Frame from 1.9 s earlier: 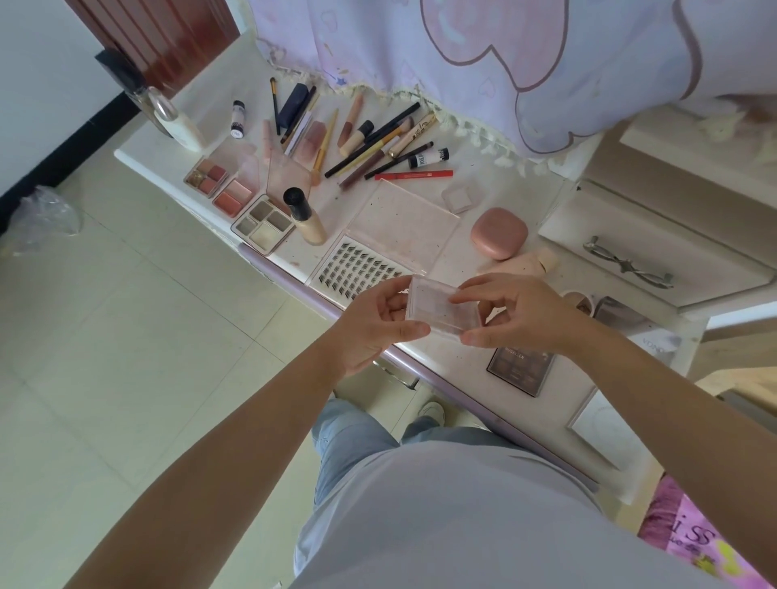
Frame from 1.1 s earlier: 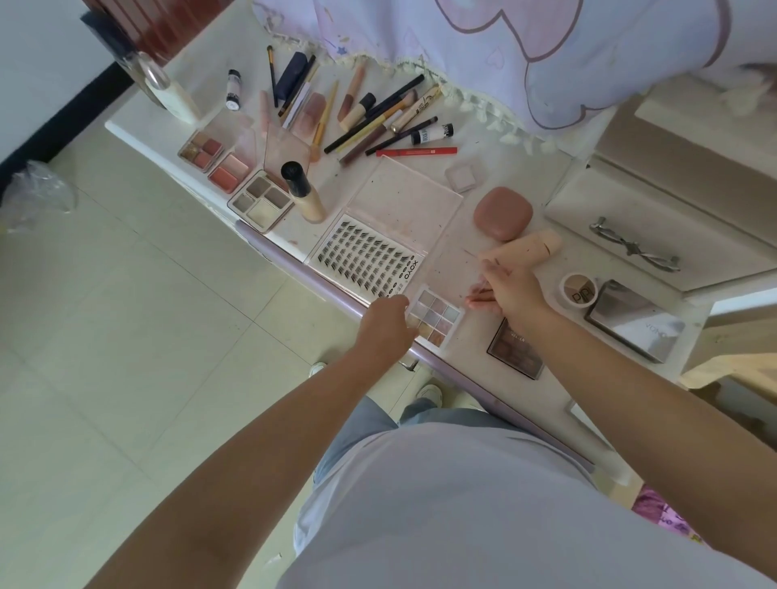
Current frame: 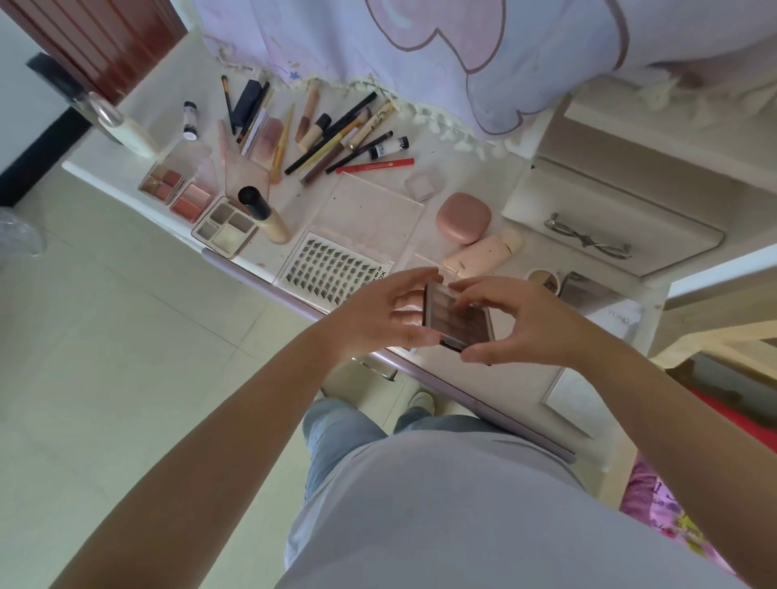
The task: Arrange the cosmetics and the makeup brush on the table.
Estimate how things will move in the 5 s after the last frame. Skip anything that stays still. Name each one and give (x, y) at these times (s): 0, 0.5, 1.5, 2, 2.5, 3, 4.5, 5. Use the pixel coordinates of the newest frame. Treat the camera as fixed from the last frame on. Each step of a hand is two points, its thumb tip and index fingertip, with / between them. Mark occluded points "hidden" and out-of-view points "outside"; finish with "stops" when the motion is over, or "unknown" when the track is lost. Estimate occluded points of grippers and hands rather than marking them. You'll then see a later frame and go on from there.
black palette of brown eyeshadows: (458, 318) (455, 307) (469, 342) (465, 361) (458, 356) stops
square silver contour compact: (580, 401) (580, 401) (580, 401) (580, 401) (580, 401) (583, 402) (496, 402) (477, 411)
left hand: (434, 347)/(437, 276) (432, 329)/(418, 261) (438, 349)/(433, 297) (443, 368)/(445, 340) (423, 357)/(430, 344) (446, 356)/(443, 343) (471, 384)/(470, 386) (461, 389)/(446, 387)
right hand: (456, 356)/(451, 310) (465, 330)/(461, 288) (501, 299)/(481, 314) (513, 295)/(501, 321) (502, 288)/(499, 315) (546, 417)/(563, 367) (500, 309)/(490, 290) (499, 319)/(502, 286)

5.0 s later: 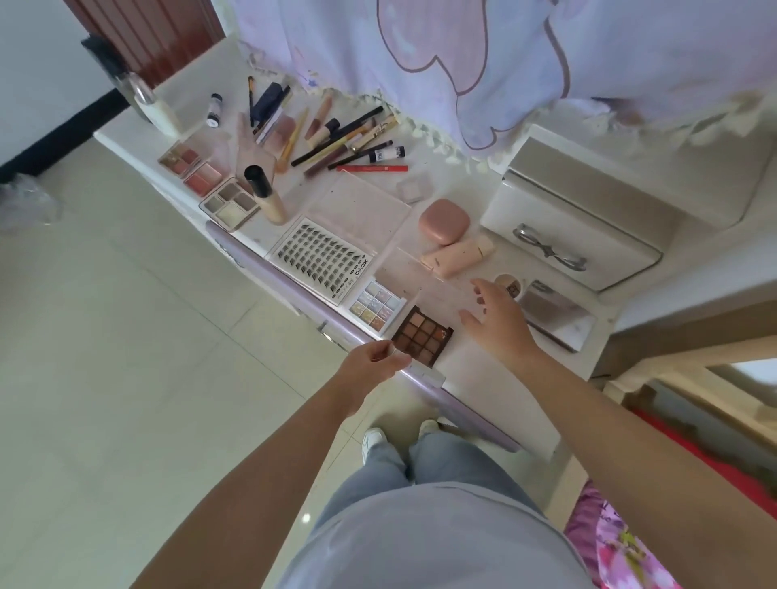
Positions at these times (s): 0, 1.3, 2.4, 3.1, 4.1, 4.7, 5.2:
square silver contour compact: (419, 369) (519, 314) (476, 388) stops
rectangular mirrored powder compact: (557, 315) (557, 315) (557, 315) (546, 310) (535, 316) (516, 336) (562, 344)
left hand: (414, 361)/(403, 360) (502, 281)/(503, 289) (454, 395)/(449, 376) (458, 369)/(459, 337) (490, 338)/(507, 271) (473, 353)/(492, 277) (534, 345)/(547, 308)
right hand: (461, 309)/(468, 281) (512, 290)/(505, 318) (510, 336)/(507, 356) (542, 336)/(563, 299) (525, 337)/(537, 288) (526, 331)/(519, 300) (607, 316)/(587, 321)

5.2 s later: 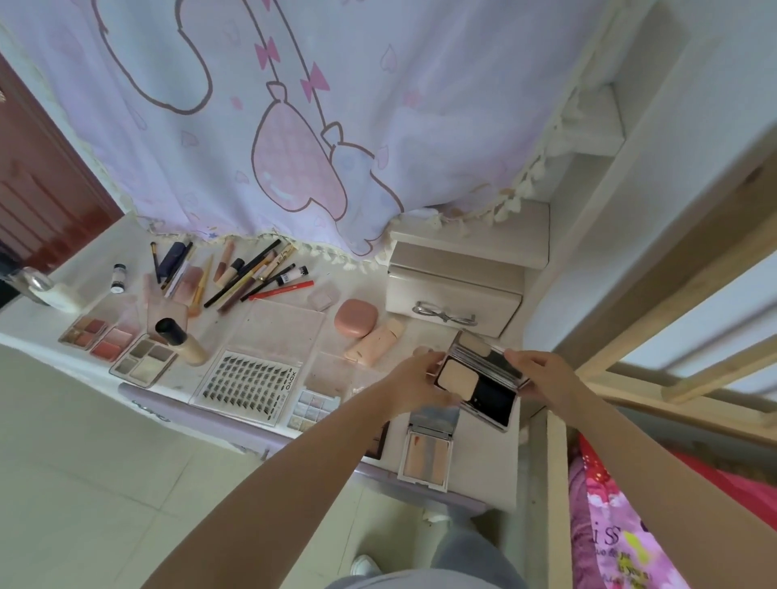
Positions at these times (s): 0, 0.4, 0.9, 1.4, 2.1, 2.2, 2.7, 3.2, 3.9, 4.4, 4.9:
rectangular mirrored powder compact: (476, 390) (504, 373) (474, 388) (472, 386) (473, 373) stops
small round concealer pot: (425, 356) (425, 356) (425, 356) (425, 356) (421, 361) (416, 349) (380, 361) (378, 372) (404, 378) (382, 369) (371, 323)
clear round lid with black lettering: (425, 354) (425, 354) (425, 354) (425, 354) (421, 360) (417, 347) (386, 361) (386, 370) (413, 377) (423, 363) (438, 346)
left hand: (455, 399)/(456, 364) (481, 373)/(472, 338) (434, 354)/(434, 350) (393, 352)/(395, 346) (365, 362)/(366, 348) (360, 361)/(359, 342) (380, 347)/(369, 349) (355, 351)/(360, 351) (399, 345)/(399, 382) (377, 351)/(385, 375) (373, 328)/(378, 320)
right hand: (498, 355)/(486, 365) (528, 328)/(522, 344) (495, 338)/(486, 348) (494, 343)/(486, 335) (417, 366)/(414, 350) (405, 353)/(409, 348) (383, 333)/(368, 368) (384, 351)/(369, 381) (409, 347)/(392, 386) (420, 347)/(405, 350) (429, 357)/(429, 330)

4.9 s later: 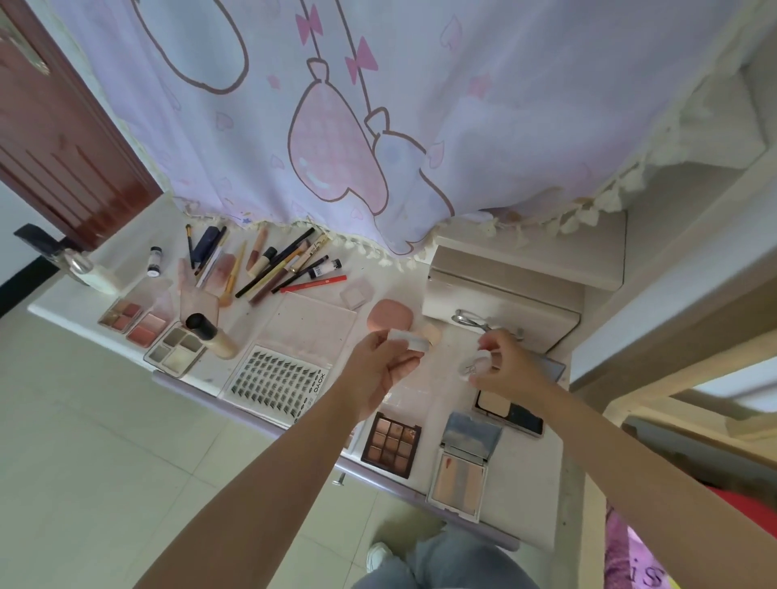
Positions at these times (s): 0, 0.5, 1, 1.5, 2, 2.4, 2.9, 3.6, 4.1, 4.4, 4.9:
small round concealer pot: (408, 341) (397, 346) (441, 374) stops
clear round lid with black lettering: (477, 364) (446, 349) (453, 346) stops
peach cosmetic tube: (427, 334) (427, 334) (427, 334) (415, 341) (410, 345) (422, 329) (423, 274) (396, 255) (389, 266) (393, 303) (403, 346)
left hand: (408, 344)/(413, 335) (403, 369)/(407, 341) (433, 385)/(455, 346) (406, 353)/(412, 332) (387, 354)/(393, 343) (411, 338)/(414, 324) (428, 289)/(419, 281) (416, 273)/(417, 272) (409, 285)/(412, 286) (397, 319)/(394, 321) (403, 363)/(391, 358)
right hand: (467, 376)/(469, 346) (454, 355)/(446, 333) (478, 379)/(479, 364) (454, 363)/(458, 355) (432, 334)/(440, 328) (444, 320)/(448, 312) (459, 260)/(449, 266) (446, 255)/(442, 210) (445, 264)/(431, 249) (440, 301)/(439, 290) (440, 331)/(433, 329)

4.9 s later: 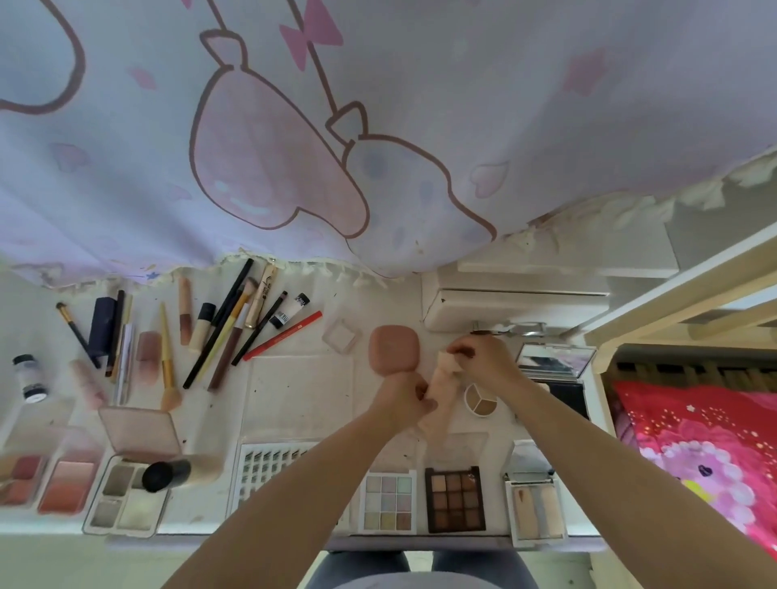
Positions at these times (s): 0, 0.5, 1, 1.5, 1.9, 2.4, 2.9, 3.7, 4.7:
pink rounded cushion compact: (393, 350) (393, 350) (390, 351) (379, 365) (387, 351) (423, 360) (418, 367) (427, 398) (402, 377)
left hand: (431, 401)/(422, 405) (431, 395)/(417, 394) (350, 372)/(343, 361) (362, 384)/(348, 344) (383, 387)/(363, 326) (389, 367)/(383, 370) (385, 352)/(400, 351) (402, 370)/(401, 370) (392, 408)/(384, 354)
right hand: (459, 350)/(446, 347) (457, 353)/(447, 357) (402, 367)/(384, 325) (374, 400)/(360, 349) (400, 389)/(394, 334) (441, 357)/(425, 322) (431, 378)/(417, 342) (428, 357)/(416, 349) (402, 394)/(402, 359)

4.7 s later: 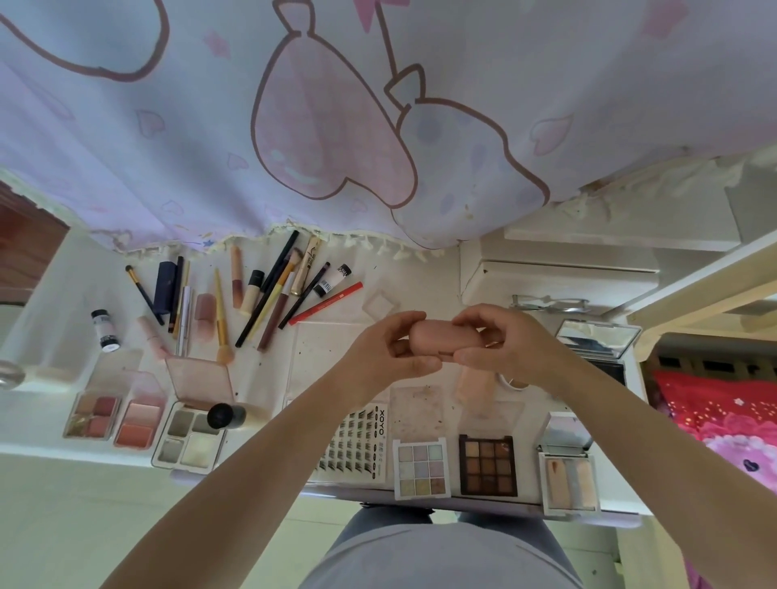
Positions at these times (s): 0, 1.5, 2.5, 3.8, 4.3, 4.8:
pink rounded cushion compact: (444, 339) (435, 353) (434, 360) stops
small clear square case: (380, 306) (380, 306) (373, 300) (390, 282) (425, 299) (407, 276)
left hand: (434, 368)/(428, 317) (427, 380)/(415, 342) (325, 356)/(318, 331) (334, 312)/(342, 308) (316, 281)/(323, 292) (286, 301)/(295, 303)
right hand: (446, 354)/(446, 320) (443, 298)/(447, 311) (368, 306)/(372, 288) (405, 243)/(394, 254) (435, 271)/(439, 269) (373, 294)/(377, 294)

